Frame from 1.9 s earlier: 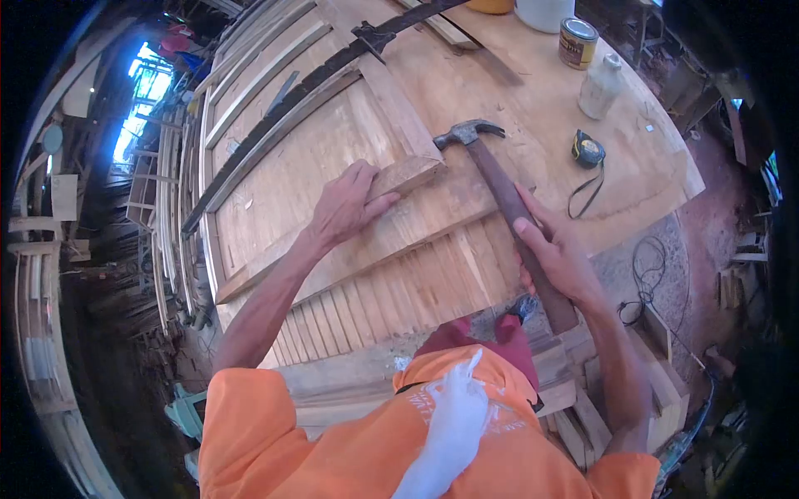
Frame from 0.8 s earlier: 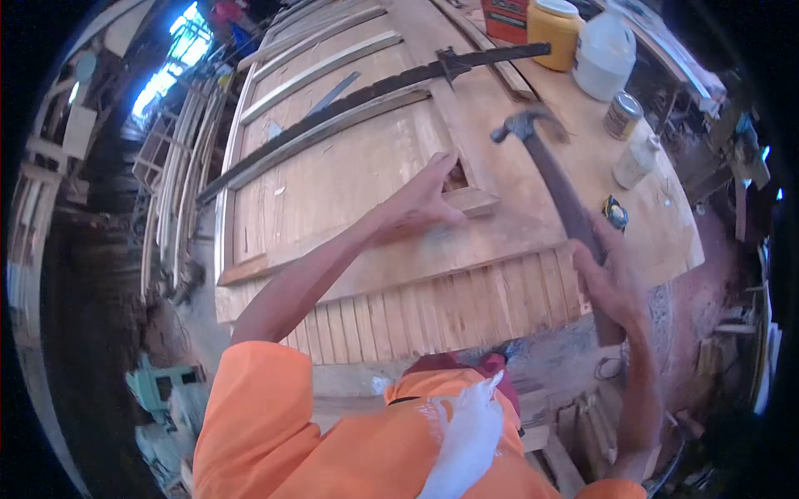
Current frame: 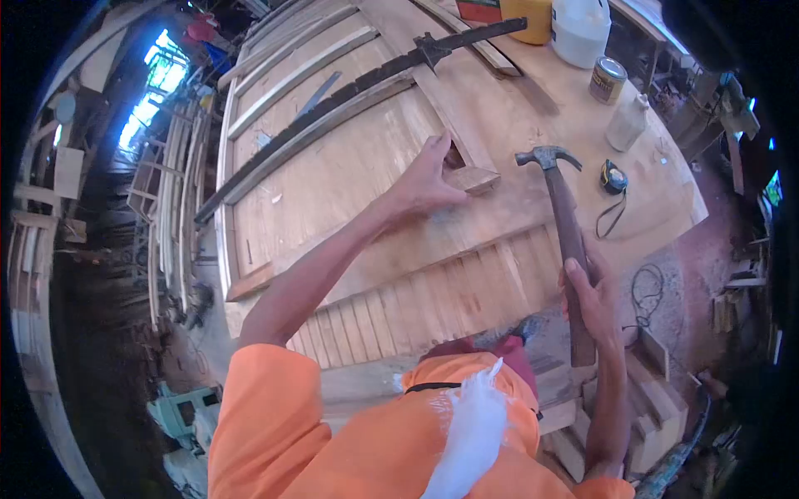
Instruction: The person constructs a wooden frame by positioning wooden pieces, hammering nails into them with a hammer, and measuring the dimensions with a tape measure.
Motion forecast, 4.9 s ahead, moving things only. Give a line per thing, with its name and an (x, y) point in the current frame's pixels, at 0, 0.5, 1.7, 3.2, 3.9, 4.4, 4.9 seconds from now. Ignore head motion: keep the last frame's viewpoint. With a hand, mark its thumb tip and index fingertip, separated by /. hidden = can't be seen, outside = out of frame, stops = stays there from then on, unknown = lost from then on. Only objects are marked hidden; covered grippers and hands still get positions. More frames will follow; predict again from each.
claw hammer with wooden handle: (568, 235) (559, 246) (556, 245) (426, 289) (398, 261) (415, 305) (405, 287)
left hand: (469, 197)/(449, 129) (471, 199)/(448, 131) (471, 199)/(455, 132) (443, 168)/(447, 115) (460, 155)/(475, 131) (460, 151)/(475, 130) (461, 148)/(474, 127)
right hand: (570, 260)/(576, 224) (560, 271)/(568, 233) (590, 256)/(598, 222) (427, 275)/(418, 274) (401, 255)/(393, 257) (449, 298)/(417, 283) (447, 297)/(431, 283)

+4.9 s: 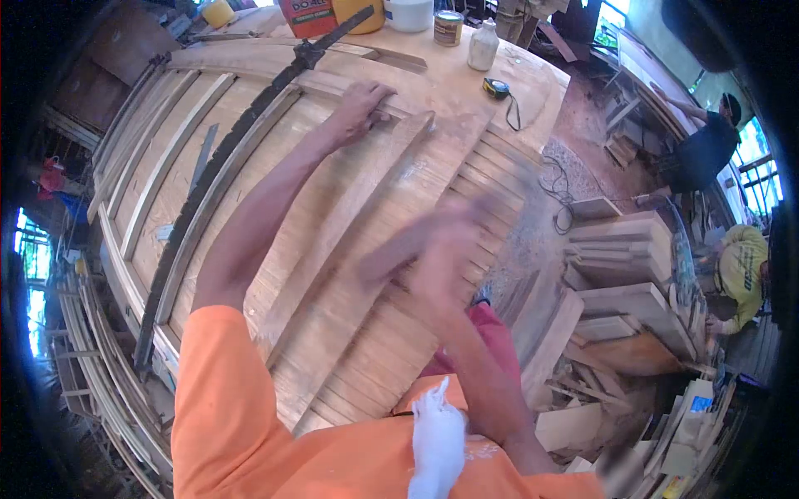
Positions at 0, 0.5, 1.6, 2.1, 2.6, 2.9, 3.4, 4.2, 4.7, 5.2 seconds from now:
claw hammer with wooden handle: (437, 227) (484, 230) (531, 99) (467, 89) (521, 162) (494, 227) (323, 452) outside (261, 491) (234, 478)
left hand: (388, 109)/(392, 86) (383, 108)/(392, 87) (371, 261)/(351, 195) (392, 247)/(352, 193) (399, 266)/(358, 243) (340, 389)/(327, 380) (273, 495)/(271, 490) (187, 465)/(182, 456) (252, 425)/(245, 391) (209, 432)/(222, 428)
right hand: (484, 199)/(456, 207) (496, 203)/(473, 216) (559, 130)/(543, 86) (506, 101)/(469, 78) (530, 173)/(507, 156) (506, 250)/(478, 219) (335, 468)/(334, 447) outside/(311, 497) (259, 498)/(254, 484) (231, 483)/(231, 467)

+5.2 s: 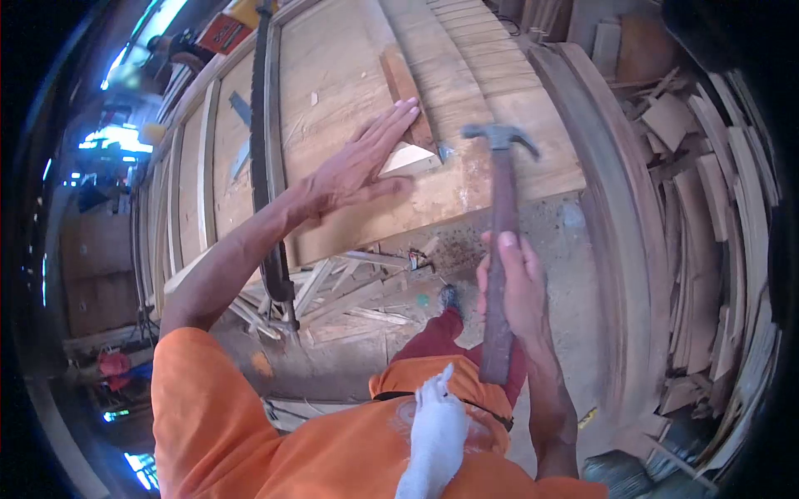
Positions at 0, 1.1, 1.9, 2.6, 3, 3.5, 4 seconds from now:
claw hammer with wooden handle: (504, 231) (502, 234) (524, 179) (510, 177) (521, 256) (591, 251) (679, 135)
left hand: (414, 187)/(417, 108) (404, 175)/(417, 108) (405, 184)/(397, 101) (396, 177)/(399, 97) (403, 182)/(404, 103) (389, 142)/(362, 78) (371, 111)/(333, 82)
right hand: (507, 229)/(485, 235) (527, 216)/(508, 233) (545, 198)/(528, 166) (572, 255)/(517, 244) (558, 262)/(507, 239) (609, 273)/(590, 212) (697, 143)/(682, 121)

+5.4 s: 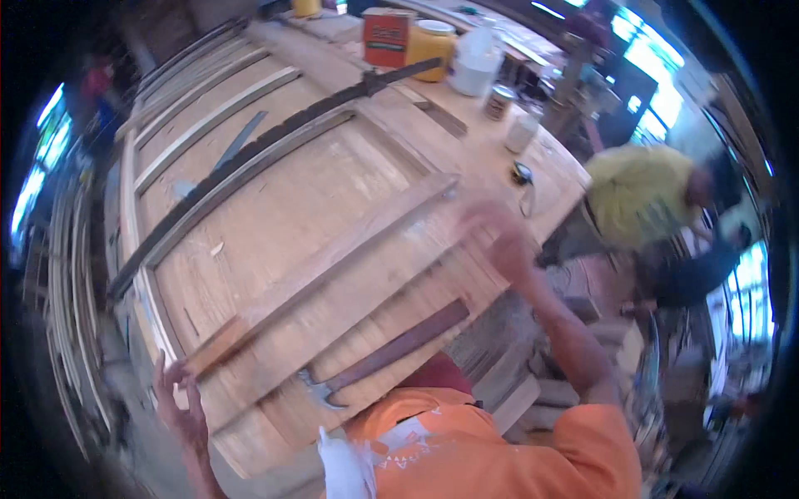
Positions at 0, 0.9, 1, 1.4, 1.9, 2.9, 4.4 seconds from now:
black and yellow tape measure: (521, 175) (332, 217) (310, 239) (379, 125) (412, 117) (465, 118) (466, 128)
left hand: (193, 378)/(167, 348) (275, 283)/(272, 270) (242, 300)/(247, 294) (144, 348)/(151, 351) (152, 344)/(156, 355) stops
right hand: (470, 231)/(468, 216) (282, 291)/(246, 250) (261, 298)/(223, 265) (337, 138)/(341, 140) (382, 122)/(380, 125) (451, 124)/(456, 122) (453, 121)/(458, 119)

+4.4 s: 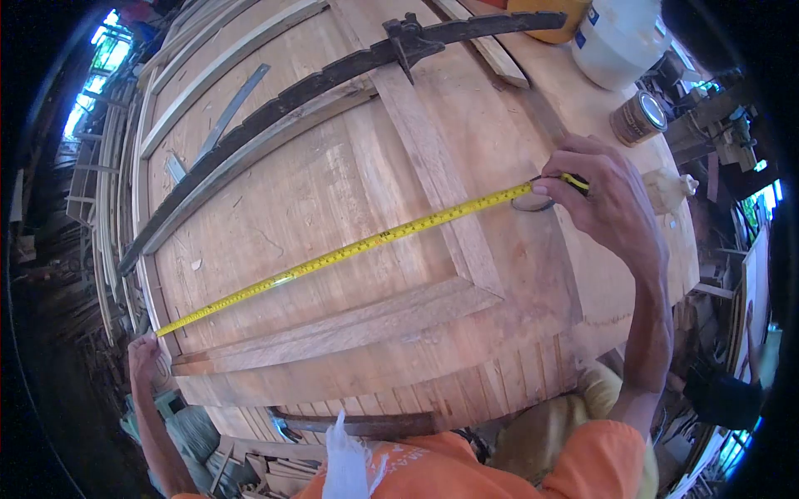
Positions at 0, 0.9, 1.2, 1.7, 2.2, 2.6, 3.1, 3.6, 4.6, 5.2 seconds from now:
claw hammer with wooden handle: (360, 427) (360, 427) (360, 427) (360, 427) (360, 427) (360, 427) (360, 427) (360, 427) (343, 419) (330, 419)
black and yellow tape measure: (569, 185) (575, 185) (578, 185) (575, 187) (181, 262) (261, 245) (270, 254) stops
left hand: (152, 330)/(156, 340) (152, 332)/(156, 343) (151, 334)/(157, 336) (157, 336)/(164, 339) (134, 346)/(139, 339) (116, 351)/(116, 340) (117, 356)/(109, 343) (101, 342)/(104, 334) (194, 120)/(194, 113) (160, 104)/(163, 94)
right hand: (544, 181)/(558, 174) (540, 183)/(551, 175) (539, 184)/(550, 177) (543, 181)/(550, 164) (128, 290)/(119, 247) (200, 258)/(218, 226) (159, 297)/(153, 263) (338, 452)/(327, 438) (330, 441)/(323, 421) (329, 441)/(323, 426)

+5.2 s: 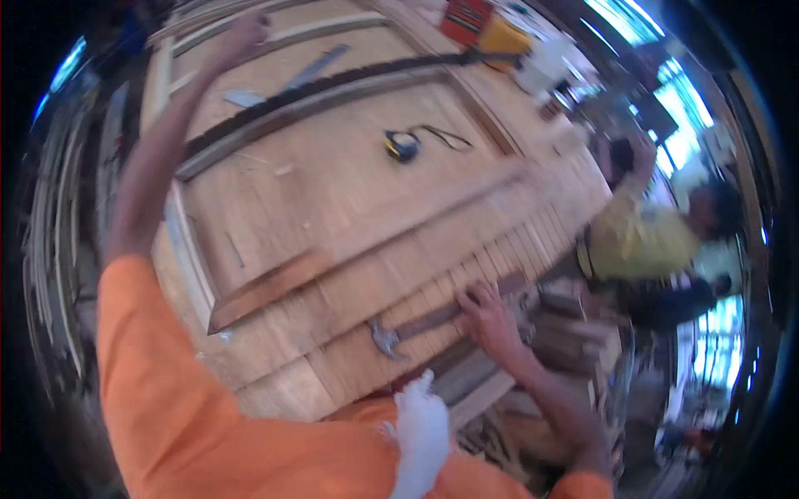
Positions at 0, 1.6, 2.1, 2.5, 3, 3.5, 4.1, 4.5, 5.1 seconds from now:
claw hammer with wooden handle: (439, 317) (164, 466) (408, 342) (413, 348) (330, 493) outside (135, 402) (148, 426) (165, 415)
small metal nail: hidden hidden hidden (139, 385) (136, 333) (122, 352) (177, 333) (210, 337) (202, 333)
left hand: (258, 32)/(259, 27) (141, 396)/(139, 388) (153, 406)/(153, 399) (136, 387)/(137, 376) (131, 335)/(135, 326) (117, 354)/(126, 350) (174, 337)/(181, 334) (208, 336)/(207, 331) (206, 334)/(202, 332)
right hand: (462, 320)/(461, 293) outside (445, 331)/(430, 308) (448, 338)/(443, 321) (355, 487)/(343, 480) outside (127, 403)/(134, 399) (147, 440)/(157, 442) (179, 435)/(184, 418)

